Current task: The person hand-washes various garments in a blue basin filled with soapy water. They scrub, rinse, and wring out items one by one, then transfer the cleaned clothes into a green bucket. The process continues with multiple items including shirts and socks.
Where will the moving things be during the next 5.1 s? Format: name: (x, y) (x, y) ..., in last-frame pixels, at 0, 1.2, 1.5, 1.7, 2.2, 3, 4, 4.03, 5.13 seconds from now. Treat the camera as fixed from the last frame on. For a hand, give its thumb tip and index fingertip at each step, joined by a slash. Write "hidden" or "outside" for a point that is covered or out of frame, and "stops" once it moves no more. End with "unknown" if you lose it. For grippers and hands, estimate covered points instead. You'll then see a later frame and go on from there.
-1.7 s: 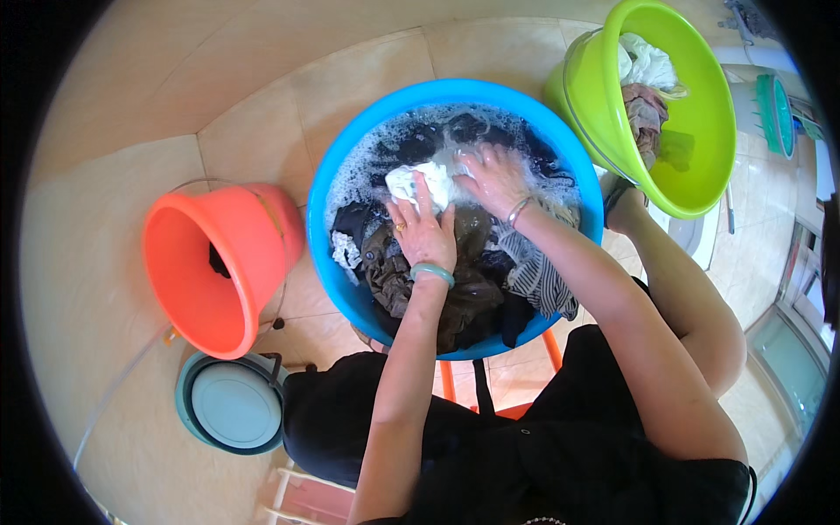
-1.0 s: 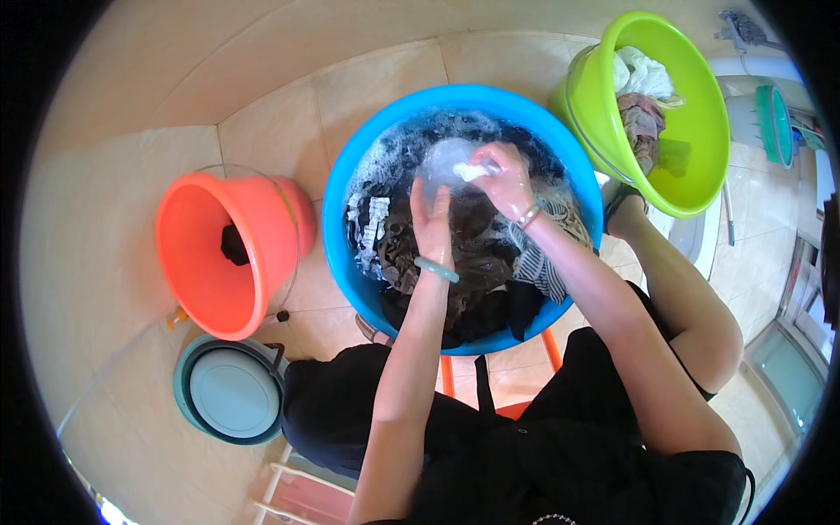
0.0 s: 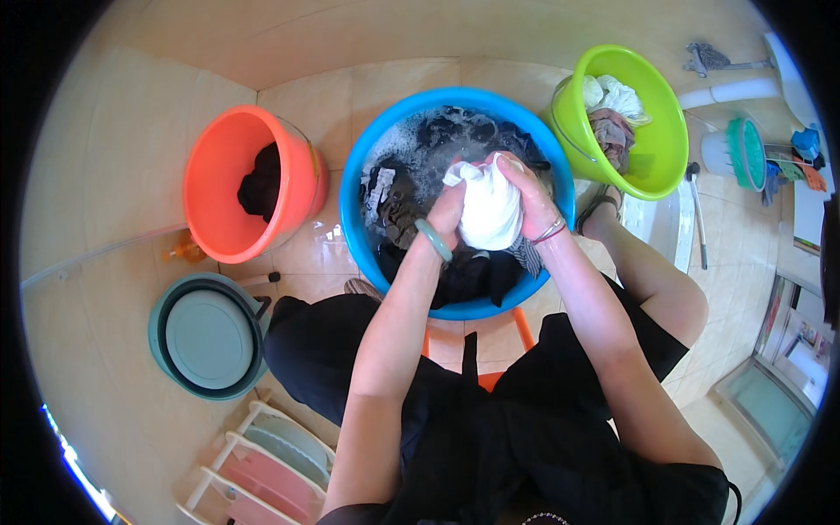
white garment: (488, 205) (490, 199) (500, 218) (490, 229) (481, 248) (506, 146) (603, 127) stops
gray and white striped garment: (528, 256) (528, 256) (528, 256) (528, 256) (528, 256) (528, 256) (519, 226) (523, 224) (443, 162)
left hand: (472, 174)/(474, 161) (514, 206)/(521, 196) (521, 244)/(537, 235) (518, 274)/(537, 263) (516, 300)/(530, 290) (463, 128)/(487, 128) (498, 186)/(496, 177) (498, 188)/(497, 179) (429, 172)/(412, 153)
right hand: (500, 160)/(485, 158) (493, 169)/(470, 164) (486, 183)/(462, 193) (473, 196)/(457, 205) (447, 212)/(458, 228) (538, 104)/(534, 94) (532, 227)/(539, 217) (533, 231)/(540, 218) (464, 171)/(463, 138)

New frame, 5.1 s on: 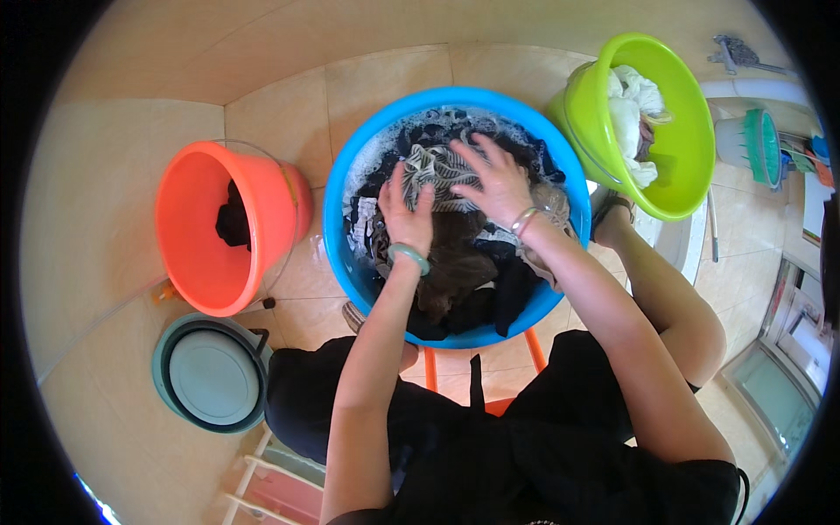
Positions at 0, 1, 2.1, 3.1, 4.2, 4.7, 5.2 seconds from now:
gray and white striped garment: (441, 175) (432, 201) (437, 185) (436, 207) (451, 191) (458, 179) (452, 206)
left hand: (426, 187)/(404, 166) (418, 173)/(421, 149) (431, 189)/(410, 175) (427, 176)/(465, 177) (437, 197)/(425, 181) (432, 169)/(441, 169) (430, 185)/(459, 179)
right hand: (466, 186)/(464, 148) (423, 274)/(408, 264) (458, 193)/(458, 164) (399, 296)/(391, 269) (468, 186)/(470, 170) (448, 224)/(447, 210) (399, 262)/(412, 252)

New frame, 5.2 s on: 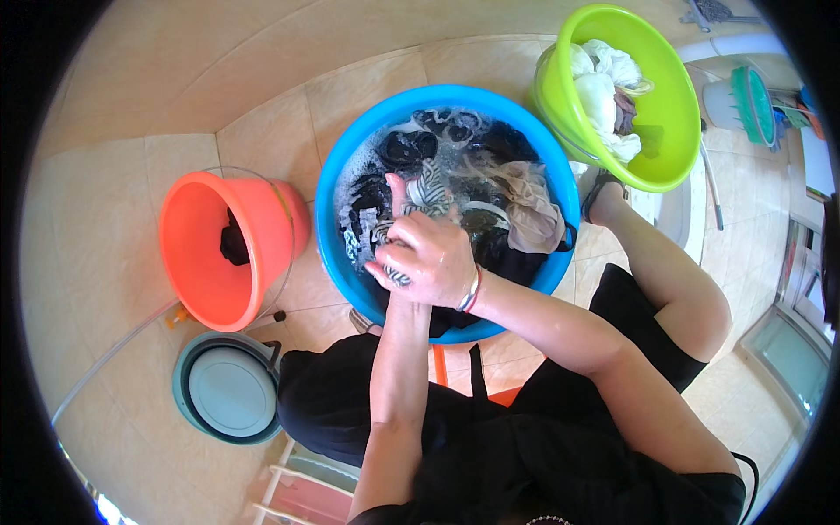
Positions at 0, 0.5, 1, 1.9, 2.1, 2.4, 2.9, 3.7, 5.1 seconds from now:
gray and white striped garment: (423, 207) (438, 193) (438, 200) (440, 220) (461, 216) (459, 236) (470, 249) (485, 290) (458, 207)
left hand: (402, 190)/(431, 179) (398, 187)/(402, 186) (439, 203)/(420, 196) (401, 222)/(422, 207) (421, 219)/(449, 200) (405, 218)/(442, 205) (455, 237)/(441, 237) (514, 329)/(517, 341) (423, 192)/(444, 179)
right hand: (377, 268)/(388, 257) (459, 160)/(468, 157) (460, 176)/(462, 162) (443, 225)/(461, 180) (492, 175)/(469, 148) (468, 203)/(472, 191) (487, 214)/(472, 204) (455, 254)/(445, 282) (497, 185)/(480, 168)

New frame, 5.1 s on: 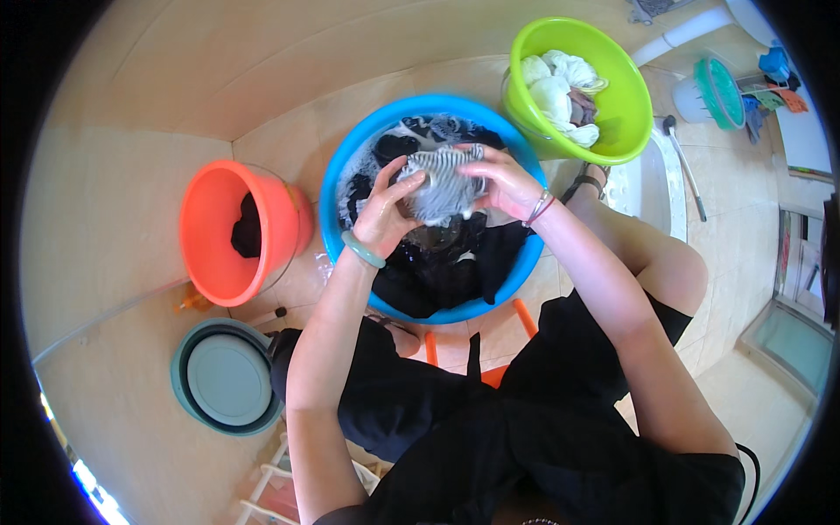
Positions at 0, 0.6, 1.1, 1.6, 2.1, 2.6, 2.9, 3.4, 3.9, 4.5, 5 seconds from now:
gray and white striped garment: (441, 184) (601, 106) (590, 114) stops
beige garment with straps: (496, 183) (496, 183) (496, 183) (450, 169) (400, 165) (426, 178) (414, 161) (402, 163) (412, 158) (446, 165) (388, 168)
left hand: (411, 162)/(428, 158) (556, 88)/(561, 87) (467, 121)/(473, 116) (413, 166)/(420, 163) (390, 166)/(401, 159) (434, 194)/(430, 190) (418, 176)/(423, 180) (397, 175)/(414, 166) (414, 175)/(409, 164) (423, 189)/(422, 191) (409, 171)/(441, 167)
right hand: (469, 159)/(458, 150) (589, 117)/(577, 105) (536, 122)/(524, 127) (466, 176)/(461, 165) (442, 171)/(438, 155) (444, 184)/(444, 179) (427, 171)/(427, 167) (382, 217)/(398, 216) (452, 174)/(454, 157) (440, 176)/(440, 174) (411, 200)/(424, 189)

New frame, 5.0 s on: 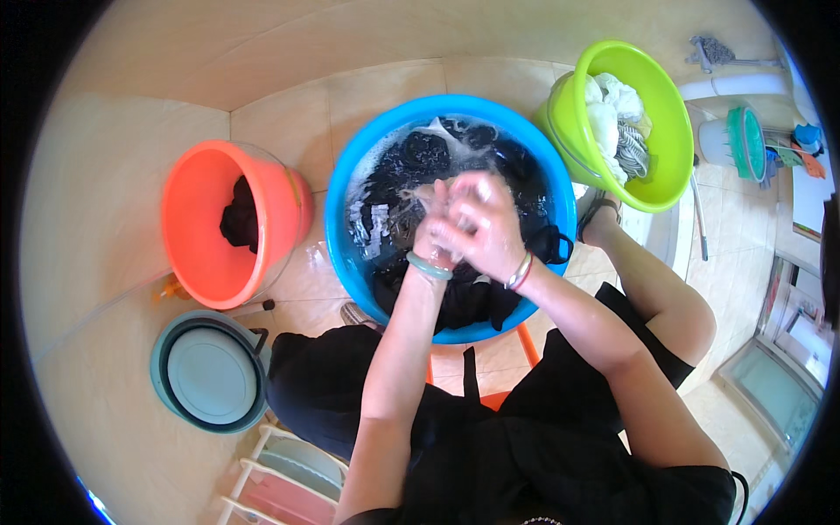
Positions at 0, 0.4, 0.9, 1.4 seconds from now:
beige garment with straps: (446, 203) (489, 227) (509, 245) (491, 248)
left hand: (438, 182)/(475, 182) (493, 208)/(512, 205) (505, 237)/(537, 240) (523, 258)/(512, 259)
right hand: (445, 223)/(461, 212) (475, 175)/(457, 182) (517, 200)/(476, 169) (465, 200)/(449, 212)

